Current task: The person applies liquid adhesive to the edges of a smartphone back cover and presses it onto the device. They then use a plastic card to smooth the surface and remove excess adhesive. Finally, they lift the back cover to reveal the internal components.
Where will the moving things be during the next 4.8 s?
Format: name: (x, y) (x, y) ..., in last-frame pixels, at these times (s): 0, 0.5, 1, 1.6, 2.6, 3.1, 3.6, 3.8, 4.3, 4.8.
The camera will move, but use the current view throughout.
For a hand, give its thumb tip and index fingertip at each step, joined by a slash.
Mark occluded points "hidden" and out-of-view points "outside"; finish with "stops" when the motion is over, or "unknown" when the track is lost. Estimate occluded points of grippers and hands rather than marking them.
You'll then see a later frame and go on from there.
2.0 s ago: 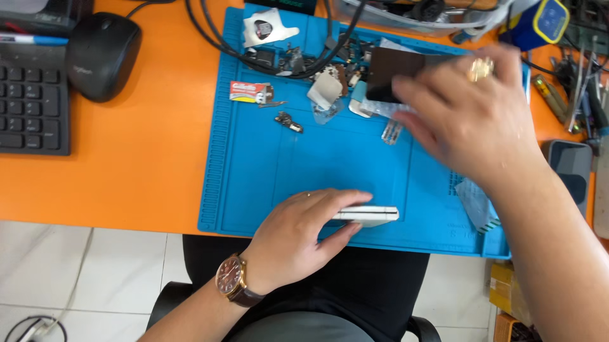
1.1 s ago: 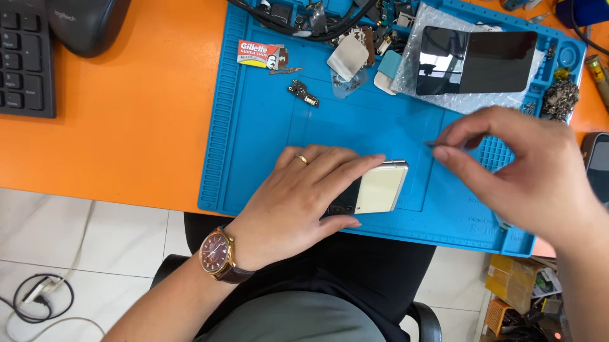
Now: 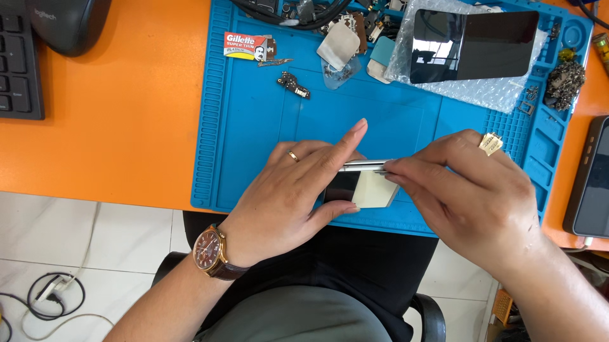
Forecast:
cream and black folding phone: (362, 184) (373, 194) (372, 197) (368, 194) (367, 184) (365, 184) (366, 181) (364, 182) (363, 181) (372, 192)
double-edge razor blade: (383, 172) (389, 198) (387, 210) hidden (393, 166) (391, 162) (394, 155) (392, 156) (392, 155) (396, 191)
needle-tip squeeze bottle: hidden hidden hidden hidden hidden hidden (484, 183) (447, 191) (446, 186) (480, 130)
left hand: (358, 211)/(358, 130) (357, 203)/(373, 169) (366, 206)/(368, 207) (358, 203)/(366, 189) (358, 208)/(375, 174) (358, 210)/(370, 170) (358, 210)/(368, 164) (357, 210)/(366, 164) (357, 210)/(367, 163) (357, 205)/(376, 197)
right hand: (396, 179)/(392, 164) (397, 198)/(395, 191) (398, 212)/(396, 200) (398, 198)/(393, 187) outside outside (464, 199)/(492, 146) (418, 212)/(448, 168) (414, 203)/(446, 164) (479, 149)/(508, 116)

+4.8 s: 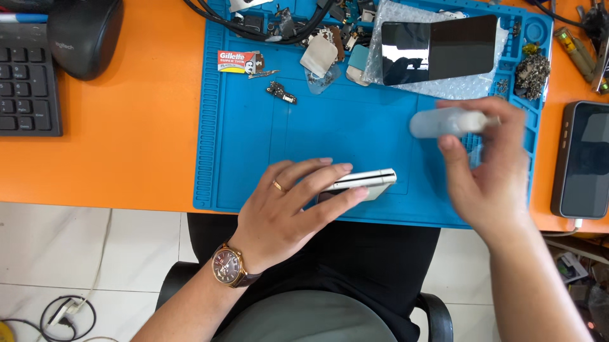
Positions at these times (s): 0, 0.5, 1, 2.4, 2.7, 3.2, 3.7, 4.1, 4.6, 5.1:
double-edge razor blade: (379, 183) (376, 206) (372, 202) (377, 207) (429, 164) (425, 163) (425, 163) hidden hidden hidden
clear plastic card with striped edge: (492, 165) (492, 165) (492, 165) (492, 165) (492, 167) (492, 170) (480, 208) (383, 170) (365, 174) (363, 177)
left hand: (346, 201)/(359, 188) (349, 203)/(351, 188) (353, 202)/(358, 203) (358, 205)/(368, 203) (353, 202)/(364, 197) (349, 198)/(363, 193) (352, 198)/(358, 178) stops
right hand: (447, 138)/(470, 108) (377, 202)/(380, 199) (382, 201)/(380, 196) (385, 205)/(385, 202) (436, 174)/(439, 156) (484, 177)/(519, 151) (456, 197)/(446, 190) (394, 174)/(388, 163) (377, 173)/(381, 168) (376, 176)/(378, 173)

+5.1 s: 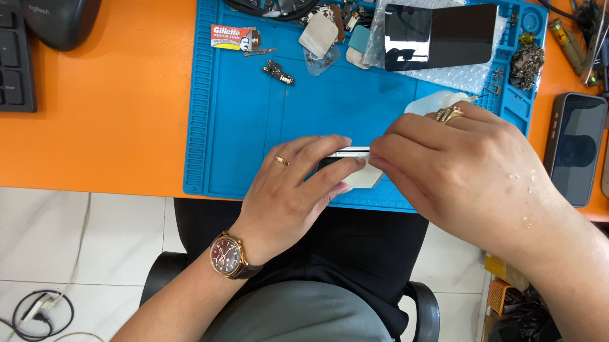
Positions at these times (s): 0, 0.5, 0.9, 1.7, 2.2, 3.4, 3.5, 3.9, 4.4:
cream and black folding phone: (352, 167) (351, 167) (351, 166) (352, 166) (352, 167) (351, 166) (343, 168) (330, 153) (352, 157)
clear plastic card with striped edge: (366, 158) (361, 160) (358, 160) (366, 160) (365, 161) (360, 162) (371, 165) (400, 172) (411, 183)
left hand: (341, 181)/(357, 162) (343, 180)/(357, 161) (345, 182)/(348, 170) (347, 185)/(342, 159) (347, 185)/(344, 158) (348, 185)/(346, 157) (344, 189)/(336, 132) (342, 159)/(297, 62) (373, 148)/(374, 129)
right hand: (379, 157)/(381, 154) (371, 159)/(377, 157) (368, 151)/(378, 156) (380, 167)/(384, 161) (379, 169)/(381, 158) (372, 159)/(373, 156) (375, 164)/(371, 156) (372, 155)/(364, 145) (381, 165)/(380, 166)

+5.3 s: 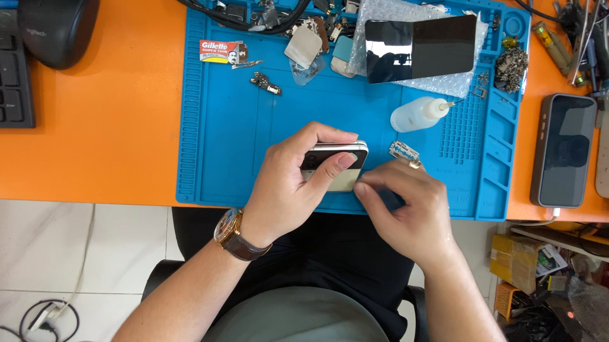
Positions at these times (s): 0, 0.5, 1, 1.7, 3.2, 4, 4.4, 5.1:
cream and black folding phone: (333, 166) (332, 166) (330, 166) (325, 162) (318, 170) (334, 175) stops
needle-tip squeeze bottle: (419, 114) (419, 114) (419, 114) (441, 129) (435, 127) stops
clear plastic card with striped edge: (384, 196) (384, 195) (386, 190) (383, 180) (370, 197) (382, 205) (365, 216) (363, 213)
left hand: (352, 159)/(355, 142) (351, 159)/(352, 140) (351, 161)/(353, 144) (336, 146)/(337, 114) (329, 162)/(340, 143) (349, 170)/(355, 158) (350, 167)/(356, 155) (346, 162)/(351, 154)
right hand: (360, 181)/(359, 189) (359, 177)/(361, 183) (362, 171)/(361, 178) (414, 146)/(435, 97) (494, 178)/(522, 143) (363, 187)/(361, 194) (359, 192)/(359, 198) (356, 189)/(355, 197)

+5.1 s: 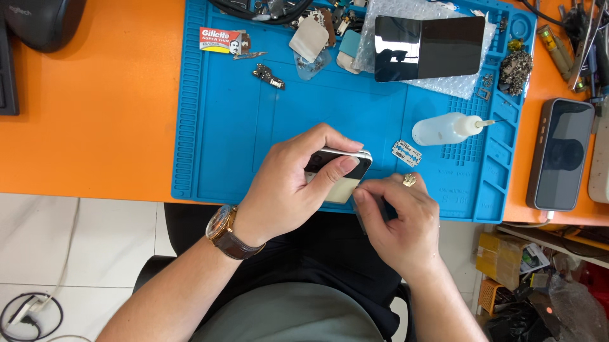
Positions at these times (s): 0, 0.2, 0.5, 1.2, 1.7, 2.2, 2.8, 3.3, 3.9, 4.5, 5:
cream and black folding phone: (336, 175) (335, 176) (333, 177) (334, 176) (313, 165) (312, 159) (312, 162) (327, 172) stops
needle-tip squeeze bottle: (445, 129) (445, 129) (445, 129) (445, 129) (448, 127) (409, 218) (462, 198) (457, 139) stops
clear plastic card with striped edge: (365, 214) (361, 221) (358, 226) (356, 229) (370, 214) (364, 199) (368, 208) (361, 214) (360, 211) (350, 219) (348, 221)
left hand: (354, 162)/(358, 154) (356, 158)/(357, 154) (355, 157)/(354, 155) (356, 156)/(354, 153) (323, 132)/(325, 130) (321, 130)/(324, 126) (323, 136)/(324, 127) (345, 162)/(348, 151) (357, 158)/(354, 149) (356, 151)/(351, 149) (355, 150)/(350, 149)
right hand: (359, 189)/(358, 197) (353, 192)/(353, 201) (348, 196)/(349, 204) (346, 199)/(349, 212) (434, 137)/(470, 96) (383, 229)/(404, 190) (422, 195)/(456, 174) (483, 191)/(516, 188) (356, 191)/(355, 199) (348, 197)/(346, 204) (345, 200)/(347, 210)

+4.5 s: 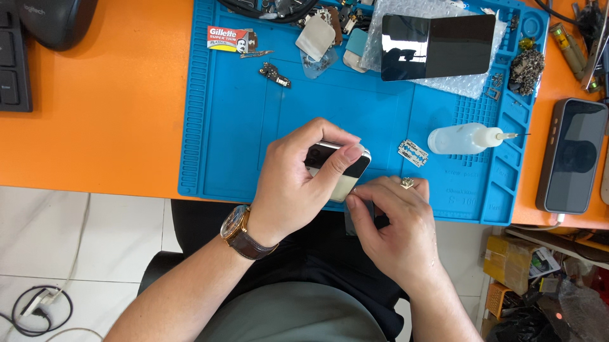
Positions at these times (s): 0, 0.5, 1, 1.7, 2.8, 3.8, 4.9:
cream and black folding phone: (335, 171) (335, 171) (332, 168) (328, 161) (313, 147) (309, 150) (299, 147)
clear plastic card with striped edge: (354, 219) (352, 221) (353, 220) (346, 223) (347, 206) (343, 203) (334, 203)
left hand: (360, 151)/(355, 149) (359, 149)/(354, 148) (356, 144)/(352, 143) (347, 125)/(347, 131) (315, 113)/(320, 113) (306, 117)/(312, 114) (295, 114)/(301, 113)
right hand: (352, 197)/(350, 204) (349, 200)/(350, 210) (350, 194)/(350, 202) (348, 193)/(349, 213) (352, 182)/(346, 189) (355, 178)/(353, 186) (341, 175)/(340, 181)

